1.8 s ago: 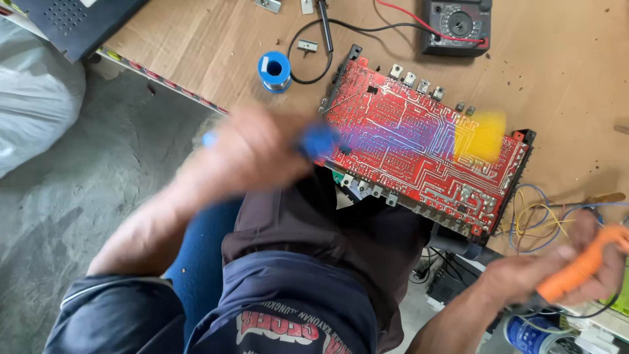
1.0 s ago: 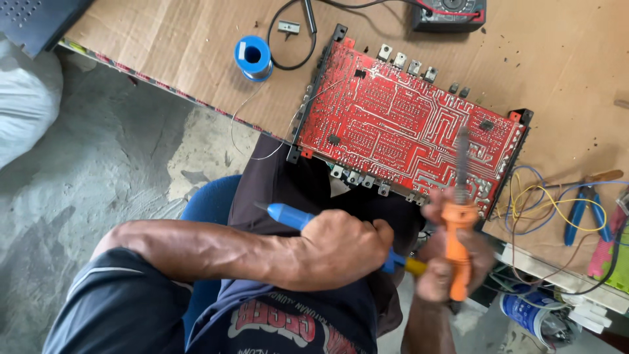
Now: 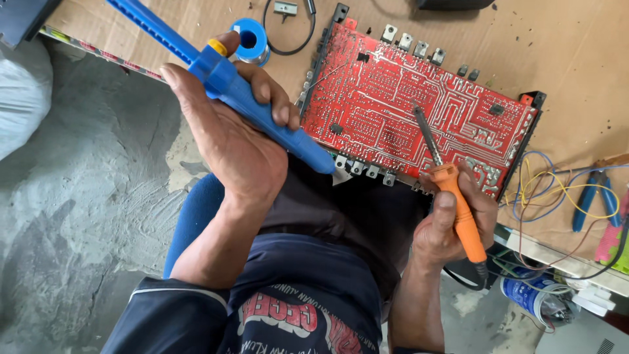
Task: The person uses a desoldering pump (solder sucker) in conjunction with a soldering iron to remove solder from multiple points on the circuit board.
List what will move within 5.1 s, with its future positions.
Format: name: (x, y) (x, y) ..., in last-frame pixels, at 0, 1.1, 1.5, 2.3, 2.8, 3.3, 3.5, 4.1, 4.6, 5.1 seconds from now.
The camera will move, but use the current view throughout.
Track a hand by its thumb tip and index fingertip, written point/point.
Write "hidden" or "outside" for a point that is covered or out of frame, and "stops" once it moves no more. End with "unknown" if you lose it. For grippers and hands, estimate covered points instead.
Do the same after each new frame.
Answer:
blue desoldering pump: (228, 87) (277, 120) (287, 123) (273, 126) (284, 131) (292, 130) (294, 126) (297, 149) (279, 159) (271, 169)
orange-handled soldering iron: (446, 178) (389, 231) (385, 245) (385, 236) (386, 235) (398, 234) (500, 213) (390, 229) (422, 224) (471, 203)
left hand: (164, 79)/(242, 39) (227, 100)/(302, 87) (239, 97)/(314, 94) (221, 109)/(301, 94) (230, 112)/(312, 98) (236, 113)/(323, 98) (268, 110)/(310, 96) (239, 140)/(321, 112) (239, 165)/(290, 119) (228, 206)/(271, 129)
right hand: (450, 195)/(468, 180) (365, 250)/(379, 242) (363, 263)/(380, 267) (359, 257)/(381, 258) (367, 254)/(378, 256) (380, 242)/(376, 226) (478, 218)/(488, 224) (377, 241)/(388, 233) (411, 233)/(416, 228) (463, 214)/(491, 208)

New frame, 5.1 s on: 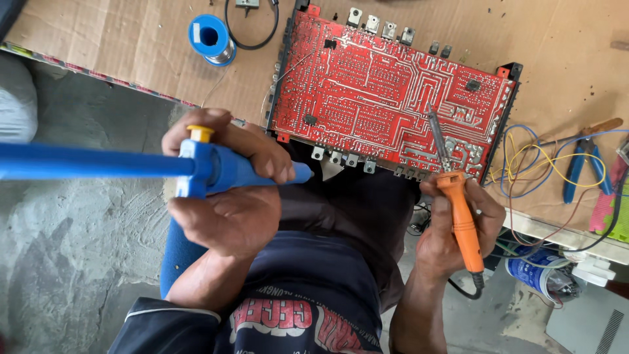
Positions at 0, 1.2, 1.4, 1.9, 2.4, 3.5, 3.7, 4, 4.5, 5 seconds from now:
blue desoldering pump: (218, 168) (213, 143) (211, 134) (219, 88) (282, 22) (335, 10) (344, 8) (348, 10) (174, 16) (113, 25)
orange-handled soldering iron: (451, 185) (391, 159) (390, 158) (389, 160) (383, 159) (386, 159) (386, 158) (386, 158) (475, 176) (472, 160)
left hand: (170, 210)/(217, 127) (139, 184)/(218, 94) (137, 174)/(219, 79) (150, 121)/(229, 26) (241, 16)/(285, 11) outside outside outside outside (146, 11)/outside
right hand: (444, 197)/(472, 188) (395, 170)/(410, 159) (392, 168)/(407, 158) (391, 170)/(406, 161) (383, 171)/(400, 164) (386, 172)/(403, 165) (386, 171)/(403, 163) (386, 172)/(402, 165) (458, 194)/(493, 182) (445, 175)/(469, 163)

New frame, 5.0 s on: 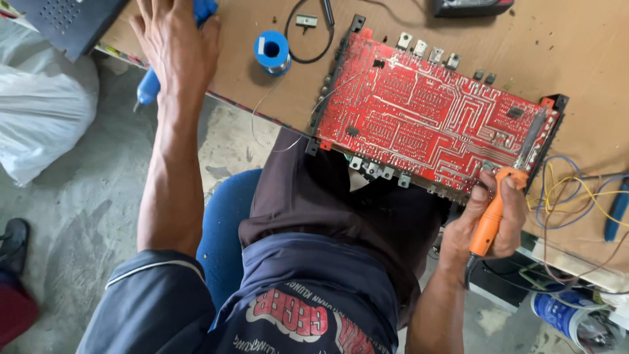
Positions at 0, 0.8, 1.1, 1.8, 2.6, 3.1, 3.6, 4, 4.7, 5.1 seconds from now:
orange-handled soldering iron: (510, 180) (520, 188) (516, 184) (508, 93) (479, 95) (478, 94) (497, 104) (489, 143) (501, 172) (503, 172)
left hand: (216, 20)/outside (401, 116)/(407, 111) (395, 117)/(399, 116) (334, 111)/(320, 87) (334, 112)/(321, 86) (335, 112)/(321, 85) (335, 114)/(321, 87) (383, 103)/(381, 100) (388, 104)/(386, 103) (390, 99)/(387, 101)
right hand: (482, 192)/(507, 182) (498, 197)/(520, 188) (493, 196)/(516, 187) (556, 66)/(529, 83) (509, 71)/(500, 88) (510, 72)/(508, 90) (535, 87)/(527, 106) (505, 165)/(506, 150) (519, 192)/(514, 180) (526, 193)/(517, 179)

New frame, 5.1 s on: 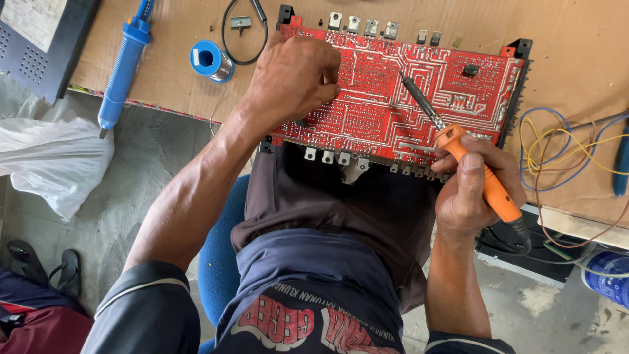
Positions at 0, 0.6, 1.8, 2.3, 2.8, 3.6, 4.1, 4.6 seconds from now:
orange-handled soldering iron: (451, 139) (451, 138) (456, 141) (454, 140) (447, 142) (443, 141) (433, 137) (437, 137)
left hand: (333, 84)/(328, 86) (331, 86)/(328, 85) (333, 97)/(335, 94) (332, 97)/(330, 95) (316, 110)/(317, 88) (325, 112)/(320, 96) (238, 78)/(235, 69) (198, 68)/(181, 53)
right hand: (474, 157)/(470, 144) (474, 154)/(472, 143) (479, 159)/(475, 147) (477, 157)/(473, 145) (468, 158)/(468, 145) (461, 157)/(461, 147) (439, 157)/(458, 138) (440, 157)/(460, 138)

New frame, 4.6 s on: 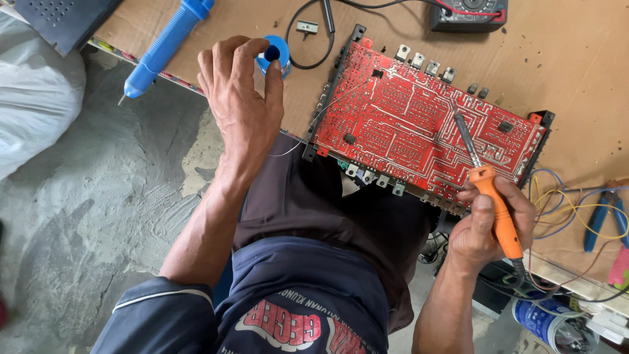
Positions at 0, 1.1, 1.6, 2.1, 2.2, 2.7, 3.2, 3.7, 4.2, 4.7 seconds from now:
blue desoldering pump: (185, 20) (185, 20) (185, 20) (185, 20) (185, 20) (180, 26) (229, 35) (353, 229) (308, 88) (321, 55)
orange-handled soldering iron: (483, 180) (444, 173) (445, 172) (442, 179) (453, 173) (500, 206) (557, 195) (472, 195) (470, 187) (428, 181)
left hand: (276, 65)/(268, 46) (329, 117)/(319, 96) (324, 115)/(319, 97) (314, 114)/(320, 98) (312, 115)/(318, 97) (213, 19)/outside (253, 57)/(247, 14) (365, 222)/(381, 199) (331, 130)/(328, 74) (287, 62)/(320, 25)
right hand: (485, 199)/(501, 185) (453, 183)/(466, 173) (455, 183)/(466, 174) (453, 188)/(463, 176) (462, 189)/(471, 176) (507, 225)/(522, 213) (565, 231)/(577, 205) (478, 245)/(491, 203) (479, 208)/(494, 196) (439, 195)/(449, 184)

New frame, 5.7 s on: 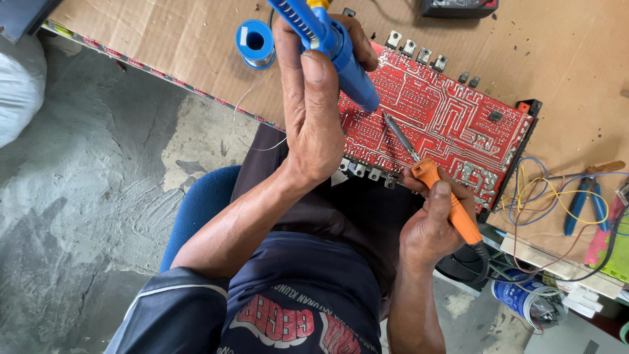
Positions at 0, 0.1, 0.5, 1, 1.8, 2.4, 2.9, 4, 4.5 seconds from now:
blue desoldering pump: (334, 44) (336, 41) (359, 37) (383, 38) (186, 7) (219, 8) stops
orange-handled soldering iron: (426, 172) (425, 172) (426, 171) (428, 172) (541, 174) (546, 177) stops
left hand: (312, 59)/(336, 23) (316, 56)/(336, 25) (335, 45)/(352, 18) (362, 47)/(372, 7) (202, 0)/outside (384, 109)/(383, 107) (376, 103)/(383, 109) stops
right hand: (444, 183)/(440, 178) (444, 183)/(438, 182) (445, 183)/(438, 176) (445, 183)/(439, 176) (505, 190)/(537, 180) (511, 192)/(543, 184) (516, 194)/(545, 185) stops

